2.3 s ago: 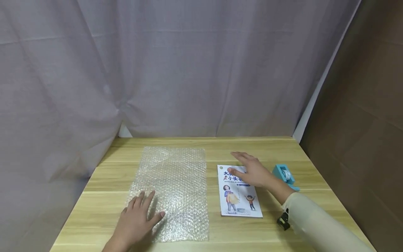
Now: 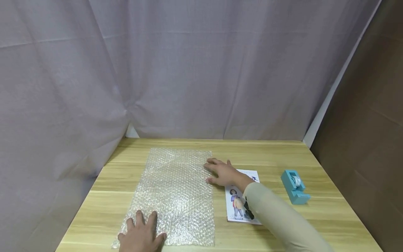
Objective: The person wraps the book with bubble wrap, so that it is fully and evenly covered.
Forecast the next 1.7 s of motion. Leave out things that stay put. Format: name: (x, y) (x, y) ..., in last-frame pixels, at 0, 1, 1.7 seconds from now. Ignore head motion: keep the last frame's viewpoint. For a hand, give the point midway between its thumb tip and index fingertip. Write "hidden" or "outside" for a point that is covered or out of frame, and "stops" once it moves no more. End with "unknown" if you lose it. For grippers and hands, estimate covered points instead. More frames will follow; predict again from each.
left hand: (169, 224) (168, 223) (168, 215)

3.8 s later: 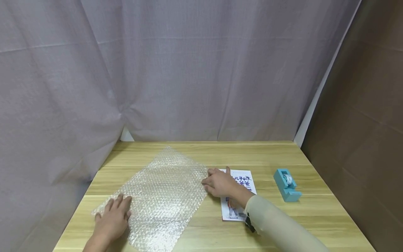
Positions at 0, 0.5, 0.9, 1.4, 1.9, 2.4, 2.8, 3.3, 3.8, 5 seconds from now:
left hand: (138, 202) (137, 202) (135, 201) (134, 200) (133, 199) (132, 199) (131, 199) (132, 199) (139, 194) (171, 181)
right hand: (209, 184) (210, 185) (211, 185) (211, 185) (211, 184) (212, 185) (213, 185) (213, 185) (216, 185) (240, 175)

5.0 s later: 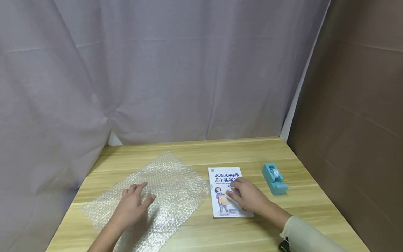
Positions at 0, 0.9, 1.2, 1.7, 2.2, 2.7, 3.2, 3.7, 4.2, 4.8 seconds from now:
left hand: (159, 188) (178, 193) (183, 193) (194, 194) (201, 196) (209, 198) (217, 200) (220, 200) (222, 199) (222, 189)
right hand: (235, 190) (249, 196) (251, 196) (253, 198) (253, 199) (253, 199) (253, 199) (253, 199) (253, 200) (253, 195)

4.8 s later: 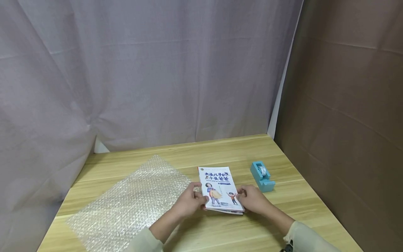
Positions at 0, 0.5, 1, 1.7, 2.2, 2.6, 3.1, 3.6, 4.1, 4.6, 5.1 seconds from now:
white illustrated children's book: (220, 189) (219, 191) (220, 192) (213, 192) (206, 192) (200, 192) (192, 193) (185, 194) (179, 194) (171, 196) (164, 196)
left hand: (211, 190) (211, 194) (210, 191) (203, 191) (194, 191) (189, 191) (180, 192) (175, 193) (169, 193) (161, 194) (156, 194)
right hand: (242, 194) (242, 192) (243, 193) (238, 192) (230, 192) (226, 192) (218, 193) (211, 195) (204, 195) (196, 196) (189, 197)

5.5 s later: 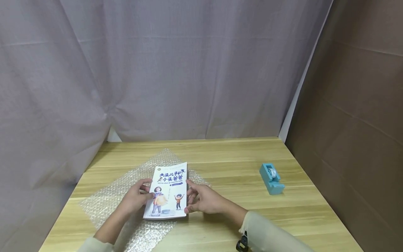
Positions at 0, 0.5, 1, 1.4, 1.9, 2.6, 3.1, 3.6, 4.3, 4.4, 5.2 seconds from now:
white illustrated children's book: (168, 190) (162, 191) (159, 191) (156, 192) stops
left hand: (161, 187) (154, 187) (151, 186) (148, 187) (147, 187) (144, 186) (144, 188) (144, 188) (150, 187) stops
right hand: (193, 193) (186, 194) (183, 194) (180, 195) (179, 196) (179, 196) (179, 197) (178, 199) stops

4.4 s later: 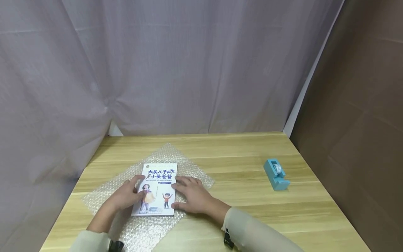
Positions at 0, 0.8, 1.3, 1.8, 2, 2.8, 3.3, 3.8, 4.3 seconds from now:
left hand: (152, 184) (152, 184) (152, 183) (151, 178) (150, 174) (152, 167) (153, 165) (151, 159) (153, 160)

